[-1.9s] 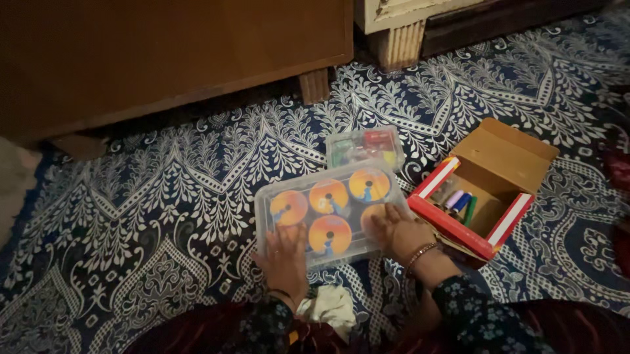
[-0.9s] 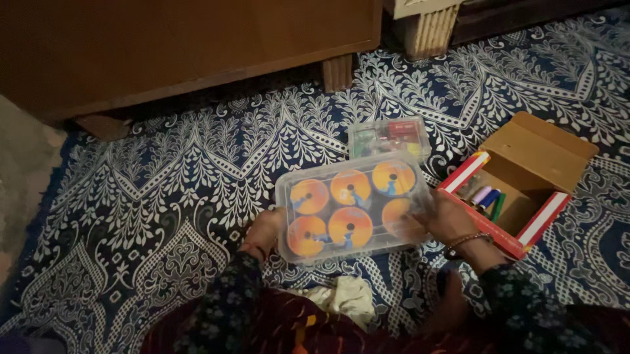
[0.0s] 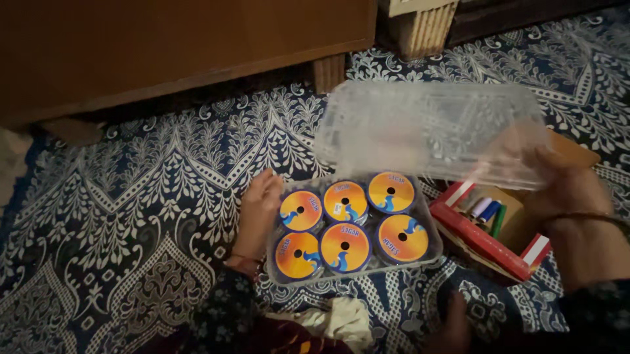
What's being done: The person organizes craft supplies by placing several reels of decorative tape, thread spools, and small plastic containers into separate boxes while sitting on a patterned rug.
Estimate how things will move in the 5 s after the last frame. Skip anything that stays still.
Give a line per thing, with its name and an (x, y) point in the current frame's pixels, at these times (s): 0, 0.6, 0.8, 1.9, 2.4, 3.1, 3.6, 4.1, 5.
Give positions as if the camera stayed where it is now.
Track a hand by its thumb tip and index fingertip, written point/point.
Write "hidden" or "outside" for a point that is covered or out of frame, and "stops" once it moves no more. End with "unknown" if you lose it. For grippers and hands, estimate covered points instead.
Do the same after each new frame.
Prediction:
clear plastic lid: (433, 133) (481, 105) (442, 114) (431, 116) stops
large clear plastic container: (351, 229) (349, 228) (342, 227) stops
reel of rose-gold trim: (403, 238) (403, 238) (403, 238) (380, 235) (389, 232) (382, 229) (339, 190) (331, 189) (361, 195)
left hand: (278, 183)/(270, 170) (267, 218)/(265, 215) (267, 214)/(262, 215) (323, 230)/(321, 213) (334, 236)/(337, 221) (383, 254)/(363, 195) (336, 204)/(326, 173) (319, 199)/(348, 193) (363, 218)/(372, 221)
right hand: (536, 147)/(518, 139) (517, 132)/(496, 125) (512, 145)/(490, 141) (367, 241)/(387, 203) (377, 225)/(387, 216) (388, 196)/(378, 213) (384, 186)/(361, 198) (378, 224)/(367, 232) (383, 218)/(388, 173)

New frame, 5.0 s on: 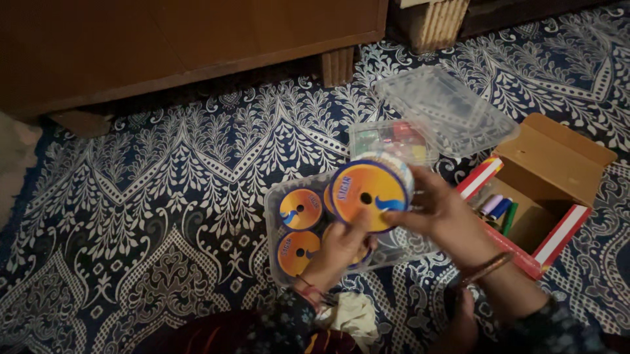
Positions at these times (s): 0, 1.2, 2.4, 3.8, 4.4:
reel of rose-gold trim: (371, 192) (382, 209) (401, 228) (444, 247) (461, 259)
left hand: (371, 215)/(380, 218) (373, 212)/(377, 197) (400, 257)/(373, 231) (413, 234)/(411, 234) (396, 273)/(390, 261)
right hand: (393, 216)/(398, 169) (392, 244)/(369, 193) (419, 249)/(408, 220) (440, 221)/(428, 213) (465, 242)/(459, 238)

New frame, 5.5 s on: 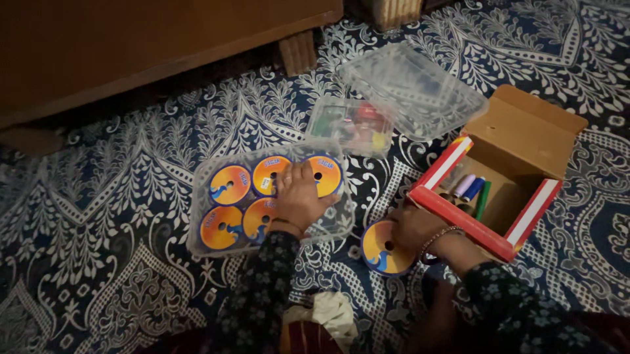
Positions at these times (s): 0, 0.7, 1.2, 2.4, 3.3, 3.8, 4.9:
reel of rose-gold trim: (389, 247) (382, 258) stops
reel of dark and gold patterned trim: (319, 176) (325, 178) (349, 204) (354, 214) (355, 223) (357, 214) (344, 244)
left hand: (335, 197)/(306, 159) (323, 200)/(291, 141) (350, 243)/(309, 167) (356, 227)/(331, 175) (322, 195)/(327, 198) (321, 201)/(333, 199) (303, 186)/(302, 190)
right hand: (389, 237)/(390, 225) (375, 187)/(367, 169) (382, 217)/(371, 164) (371, 256)/(359, 170) (371, 247)/(361, 178) (375, 220)/(374, 177) (368, 267)/(342, 198)

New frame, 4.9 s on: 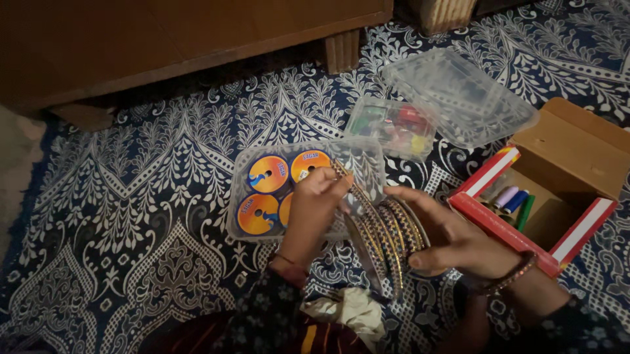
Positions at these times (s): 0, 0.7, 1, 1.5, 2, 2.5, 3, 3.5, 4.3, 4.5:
reel of dark and gold patterned trim: (388, 239) (401, 229) (400, 234) (426, 204) (444, 182) (449, 179) (437, 173) (412, 188) stops
left hand: (350, 177)/(348, 182) (353, 200)/(348, 184) (347, 194)/(347, 187) (396, 224)/(396, 184) (412, 229)/(414, 239) (417, 231)/(430, 235) (402, 214)/(416, 218) (388, 212)/(405, 225) (392, 193)/(414, 207) (405, 194)/(420, 209)
right hand: (416, 264)/(389, 193) (426, 240)/(403, 181) (428, 246)/(401, 188) (454, 204)/(427, 167) (464, 183)/(452, 145) (463, 188)/(468, 142) (436, 209)/(466, 132) (418, 231)/(422, 160) (414, 217)/(405, 168) (413, 218)/(404, 175)

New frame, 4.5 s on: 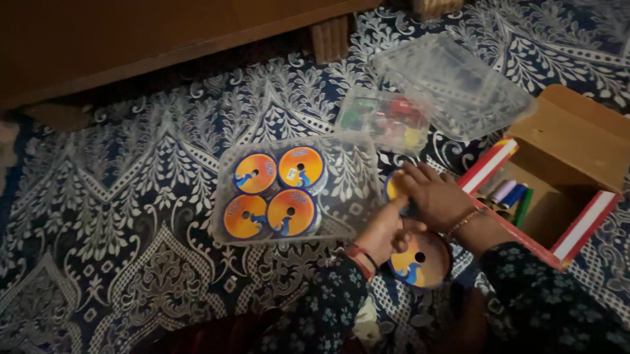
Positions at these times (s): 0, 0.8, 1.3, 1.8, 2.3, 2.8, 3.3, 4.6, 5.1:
reel of dark and gold patterned trim: (406, 191) (407, 205) stops
reel of pale gold trim: (290, 211) (289, 206) (362, 203) (393, 211) (395, 227) (420, 255) (423, 248) (405, 235) (354, 175)
left hand: (400, 193)/(416, 207) (299, 189)/(292, 188) (339, 193)/(343, 168) (377, 208)/(371, 166) (364, 216)/(387, 174) (394, 263)/(410, 198) (407, 233)/(410, 199) (351, 197)/(392, 190) (290, 159)/(353, 150)
right hand: (409, 218)/(399, 173) (423, 225)/(424, 174) (383, 244)/(398, 162) (429, 208)/(414, 161) (451, 212)/(434, 198) (512, 174)/(496, 164) (482, 170)/(474, 161) (467, 186)/(457, 173) (412, 217)/(402, 215)

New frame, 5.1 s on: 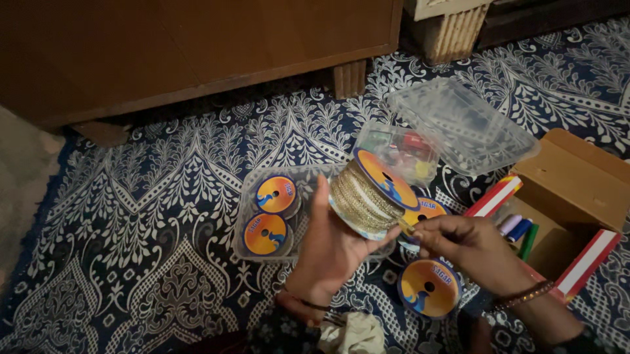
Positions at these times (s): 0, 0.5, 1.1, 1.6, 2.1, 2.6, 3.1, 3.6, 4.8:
reel of pale gold trim: (372, 195) (374, 195) (399, 212) (424, 199) (438, 200) (420, 197) (467, 161) (487, 179) (515, 304)
reel of silver trim with white sticker: (342, 194) (342, 194) (342, 194) (342, 194) (342, 194) (340, 186) (352, 243) (432, 281) outside
left hand: (316, 178)/(372, 173) (348, 193)/(349, 182) (425, 244)/(362, 187) (439, 261)/(441, 226) (368, 215)/(352, 183) (352, 210)/(330, 169) (362, 266)/(342, 211) (443, 300)/(421, 241) (394, 320)/(381, 299)
right hand: (424, 238)/(414, 236) (425, 243)/(416, 247) (428, 237)/(420, 242) (470, 184)/(420, 206) (464, 195)/(441, 191) (446, 202)/(434, 206) (490, 179)/(475, 177) (519, 208)/(503, 209) outside/(500, 265)

